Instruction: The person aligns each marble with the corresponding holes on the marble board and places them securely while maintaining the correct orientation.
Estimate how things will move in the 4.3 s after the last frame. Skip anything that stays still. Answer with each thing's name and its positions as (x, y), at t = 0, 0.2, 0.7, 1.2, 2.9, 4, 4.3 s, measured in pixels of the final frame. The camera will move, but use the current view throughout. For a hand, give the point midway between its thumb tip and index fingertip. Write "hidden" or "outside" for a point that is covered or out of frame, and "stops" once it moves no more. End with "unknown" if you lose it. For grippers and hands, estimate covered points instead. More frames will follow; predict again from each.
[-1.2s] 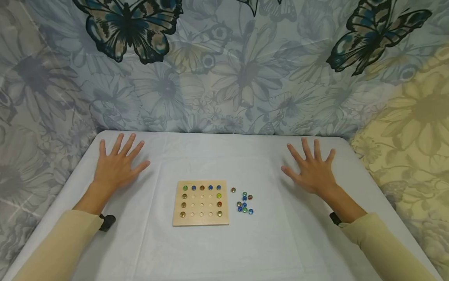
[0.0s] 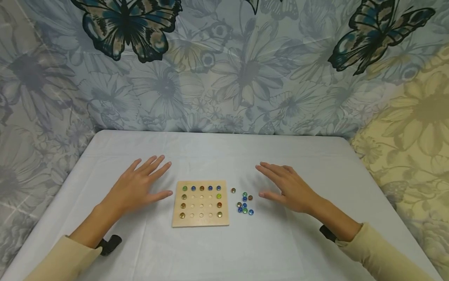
blue glass marble: (251, 212) (251, 212) (251, 212) (251, 212) (247, 208) (216, 207) (212, 209)
left hand: (175, 179) (179, 188) (183, 202) (184, 205) unknown
right hand: (264, 181) (261, 186) (255, 201) (255, 209) (251, 207) (219, 205) (216, 208)

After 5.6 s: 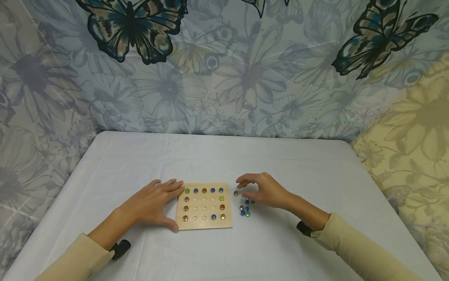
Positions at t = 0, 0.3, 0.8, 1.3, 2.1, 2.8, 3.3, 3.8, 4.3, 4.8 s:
amber glass marble: (253, 201) (253, 201) (253, 201) (253, 199) (237, 192) (215, 199) (212, 206) stops
right hand: (245, 190) (253, 194) (257, 199) (258, 198) (241, 191) (219, 199) (215, 204) (230, 192) (249, 194) (251, 196)

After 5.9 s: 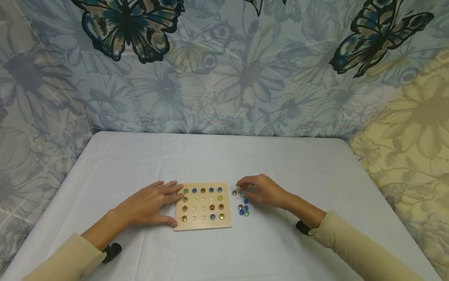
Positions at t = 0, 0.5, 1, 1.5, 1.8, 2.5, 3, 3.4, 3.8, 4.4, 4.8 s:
green glass marble: (243, 194) (220, 194) (211, 196) stops
blue glass marble: (246, 201) (246, 201) (246, 201) (246, 201) (246, 201) (246, 201) (246, 201) (244, 199) (236, 193) (214, 201) (205, 211)
right hand: (245, 192) (224, 191) (215, 196) (219, 190) (234, 188) (250, 200) (249, 200) (247, 198) (240, 194) (217, 201) (208, 211)

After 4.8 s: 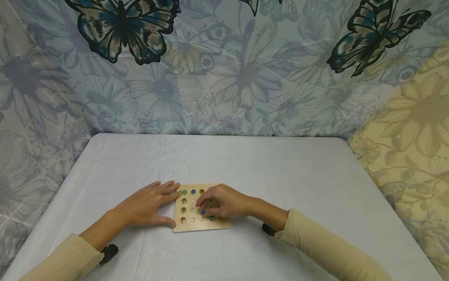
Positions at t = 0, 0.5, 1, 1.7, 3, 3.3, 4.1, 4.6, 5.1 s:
blue glass marble: (244, 208) (244, 208) (244, 208) (244, 208) (244, 208) (244, 208) (238, 199) (219, 198) (205, 205)
right hand: (207, 212) (204, 217) (207, 207) (234, 193) (248, 207) (248, 207) (242, 199) (223, 198) (207, 203)

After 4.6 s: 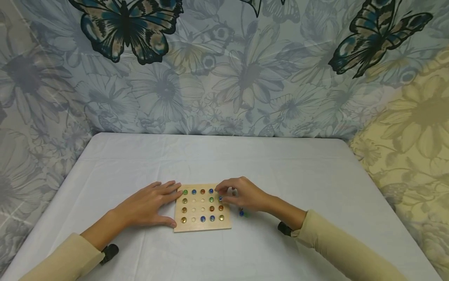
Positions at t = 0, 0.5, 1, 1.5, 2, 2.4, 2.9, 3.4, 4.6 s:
blue glass marble: (220, 198) (206, 205) (202, 209) stops
green glass marble: (246, 214) (246, 214) (246, 214) (246, 214) (246, 214) (246, 214) (246, 214) (247, 214) (231, 202)
right hand: (224, 198) (208, 204) (205, 208) (214, 202) (238, 204) (246, 208) (251, 213) (251, 214) (237, 201)

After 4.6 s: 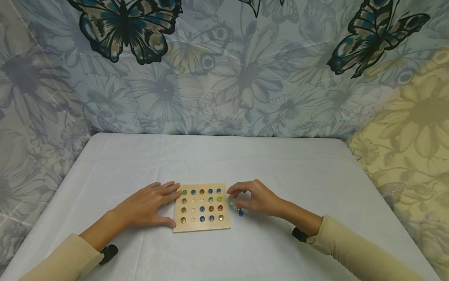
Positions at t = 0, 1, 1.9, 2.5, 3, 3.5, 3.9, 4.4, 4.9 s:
green glass marble: (231, 202) (205, 196) (202, 200) stops
golden glass marble: (234, 194) (234, 194) (234, 194) (234, 194) (234, 194) (233, 194) (226, 191) (213, 192) (200, 194)
right hand: (236, 201) (209, 196) (212, 190) (239, 189) (238, 193) (237, 193) (230, 190) (216, 191) (204, 194)

